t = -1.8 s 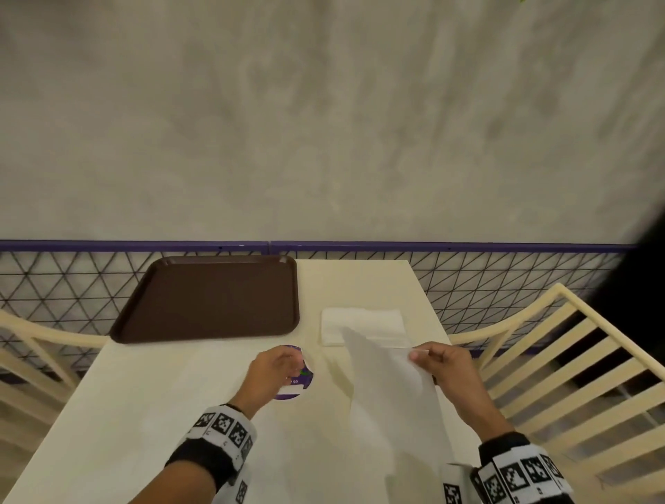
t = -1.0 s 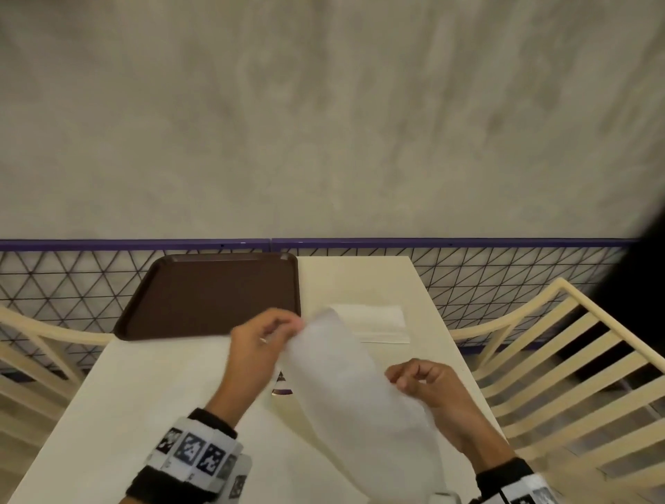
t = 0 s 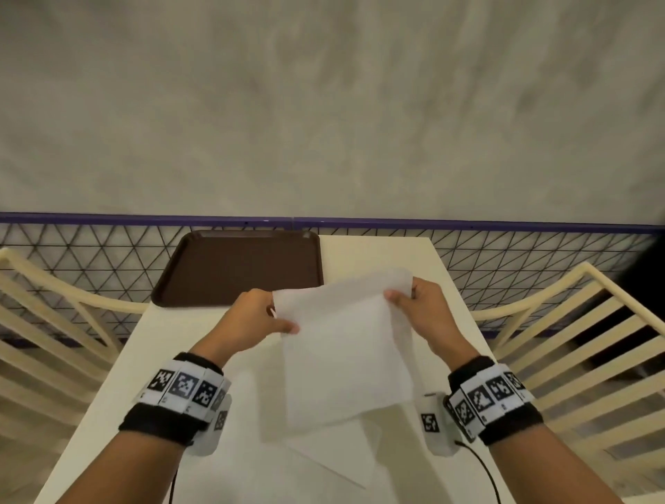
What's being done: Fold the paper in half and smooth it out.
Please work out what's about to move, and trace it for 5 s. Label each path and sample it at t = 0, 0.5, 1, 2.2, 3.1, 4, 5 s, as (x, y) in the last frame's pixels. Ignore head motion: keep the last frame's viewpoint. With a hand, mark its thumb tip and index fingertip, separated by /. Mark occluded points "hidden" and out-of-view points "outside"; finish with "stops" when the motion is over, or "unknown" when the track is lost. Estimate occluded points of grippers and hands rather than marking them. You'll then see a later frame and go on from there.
white paper sheet: (346, 351) (363, 341) (362, 407) (366, 392) (370, 342) (389, 290) (386, 295)
left hand: (299, 329)/(294, 324) (313, 350)/(316, 347) (304, 398)/(318, 387) (328, 415)/(326, 396) (344, 329)/(339, 316) (361, 310)/(355, 296) (324, 422)/(330, 391)
right hand: (385, 288)/(381, 283) (412, 370)/(402, 353) (399, 396)/(398, 384) (412, 425)/(403, 397) (390, 360)/(392, 352) (412, 300)/(424, 301) (352, 425)/(345, 399)

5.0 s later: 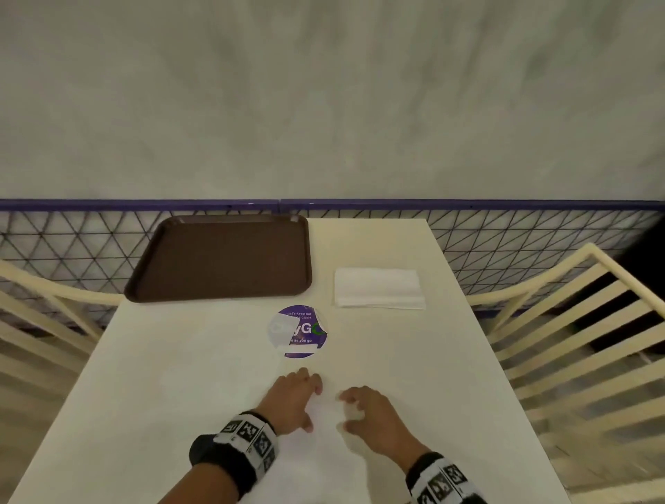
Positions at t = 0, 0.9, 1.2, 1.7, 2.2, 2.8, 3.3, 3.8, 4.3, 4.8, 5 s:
white paper sheet: (312, 431) (336, 349) (333, 339) (367, 365) (346, 377) (333, 426) (336, 443) (337, 434) (338, 419) stops
left hand: (311, 424)/(318, 390) (291, 329)/(298, 335) (294, 314)/(283, 326) (336, 382)/(333, 334) (304, 329)/(296, 311) (300, 426)/(292, 415) outside/(330, 434) (295, 431)/(297, 406) (334, 480)/(330, 434) (330, 485)/(325, 431) (315, 486)/(312, 434)
right hand: (340, 428)/(332, 402) (385, 352)/(383, 355) (405, 327)/(399, 326) (409, 302)/(402, 312) (400, 353)/(384, 360) (386, 473)/(379, 455) (404, 497)/(382, 447) (379, 443)/(400, 446) (380, 432)/(403, 439) (331, 473)/(327, 422) (326, 486)/(337, 441)

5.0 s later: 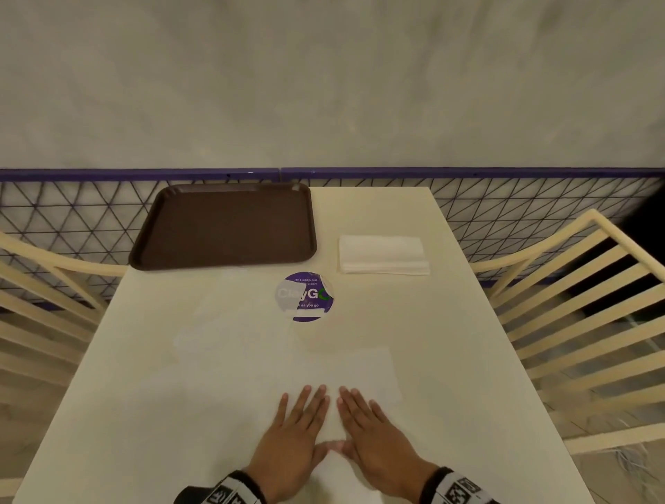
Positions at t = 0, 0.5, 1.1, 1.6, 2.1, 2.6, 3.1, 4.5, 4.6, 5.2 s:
white paper sheet: (347, 378) (347, 378) (347, 378) (363, 306) (385, 244) (381, 251) stops
white paper sheet: (236, 320) (236, 320) (236, 320) (236, 320) (236, 320) (236, 320) (236, 320) (334, 309) (345, 304) (351, 387)
left hand: (327, 436)/(322, 390) (306, 417)/(290, 438) (333, 380)/(336, 346) (334, 302)/(324, 284) (341, 242)/(353, 240) (338, 267)/(334, 249) (229, 299)/(201, 285) (277, 289)/(271, 283) (291, 283)/(292, 271) (305, 425)/(312, 420)
right hand: (338, 436)/(346, 396) (397, 427)/(398, 446) (376, 379)/(369, 330) (402, 308)/(402, 298) (418, 252)/(429, 248) (421, 267)/(424, 260) (436, 340)/(431, 327) (378, 265)/(378, 266) (394, 271)/(392, 267) (404, 431)/(404, 415)

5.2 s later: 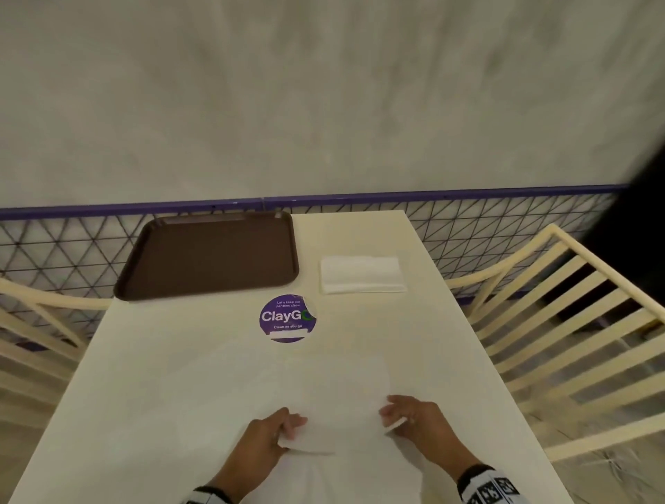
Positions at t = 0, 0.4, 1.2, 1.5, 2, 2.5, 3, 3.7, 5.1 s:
white paper sheet: (337, 405) (335, 387) (338, 386) (338, 386) (338, 386) (335, 333) (365, 264) (362, 273) (362, 273)
white paper sheet: (218, 395) (218, 395) (218, 395) (218, 395) hidden hidden hidden hidden (287, 399)
left hand: (290, 445)/(297, 437) (293, 394)/(282, 380) (329, 422)/(329, 388) (298, 418)/(293, 400) (314, 389)/(317, 339) (310, 319)/(310, 306) (330, 261)/(336, 257) (274, 295)/(277, 286) (287, 392)/(282, 381)
right hand: (388, 443)/(387, 426) (378, 380)/(399, 392) (328, 440)/(329, 393) (381, 423)/(383, 391) (380, 372)/(372, 358) (365, 336)/(363, 324) (393, 261)/(405, 261) (410, 284)/(414, 269) (320, 357)/(335, 363)

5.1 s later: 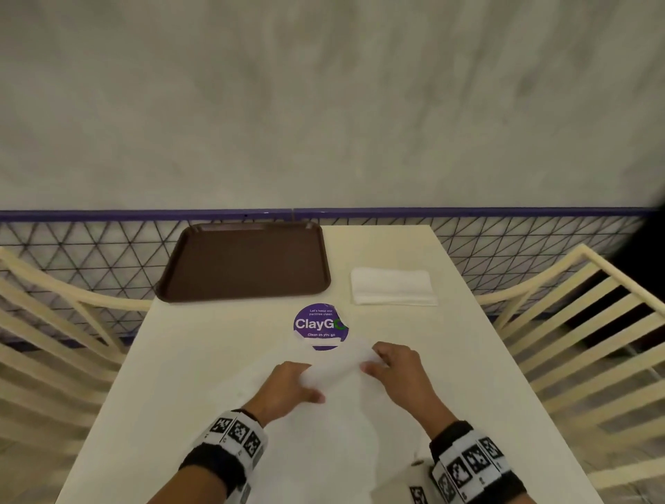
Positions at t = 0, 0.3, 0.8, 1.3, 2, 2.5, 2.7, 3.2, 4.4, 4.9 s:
white paper sheet: (327, 405) (372, 391) (377, 357) (374, 388) (376, 383) (376, 383) (376, 383) (370, 350) (393, 286) (393, 286)
white paper sheet: hidden hidden (266, 396) (266, 396) (266, 396) (266, 396) (266, 396) (266, 396) (266, 396) (302, 383)
left hand: (327, 399)/(323, 387) (320, 372)/(315, 369) (316, 381)/(332, 377) (322, 387)/(321, 381) (366, 417)/(366, 386) (347, 422)/(339, 415) (345, 385)/(352, 342) (350, 343)/(343, 331) (315, 297)/(318, 289) (298, 352)/(295, 343)
right hand: (362, 365)/(378, 371) (400, 330)/(406, 339) (433, 389)/(428, 381) (418, 390)/(417, 386) (377, 404)/(373, 381) (416, 429)/(402, 420) (423, 396)/(408, 383) (395, 363)/(385, 352) (440, 297)/(444, 291) (401, 381)/(392, 353)

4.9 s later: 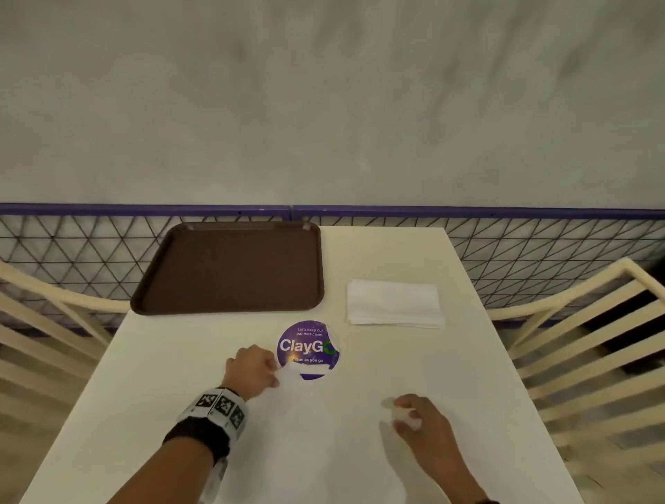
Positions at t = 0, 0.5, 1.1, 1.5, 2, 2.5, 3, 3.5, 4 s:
white paper sheet: (279, 421) (286, 438) (332, 378) (343, 392) (339, 437) (343, 437) (343, 437) (343, 437) (388, 357)
left hand: (279, 380)/(277, 369) (292, 388)/(295, 380) (281, 343)/(291, 343) (299, 418)/(299, 422) (291, 421)/(286, 406) (330, 472)/(330, 434) (286, 457)/(288, 443) (311, 463)/(308, 430) (336, 357)/(331, 352)
right hand: (393, 427)/(383, 398) (320, 369)/(319, 376) (393, 350)/(387, 356) (411, 416)/(403, 414) (394, 432)/(420, 452) (369, 439)/(365, 420) (407, 453)/(394, 448) (376, 436)/(372, 403) (428, 350)/(438, 349)

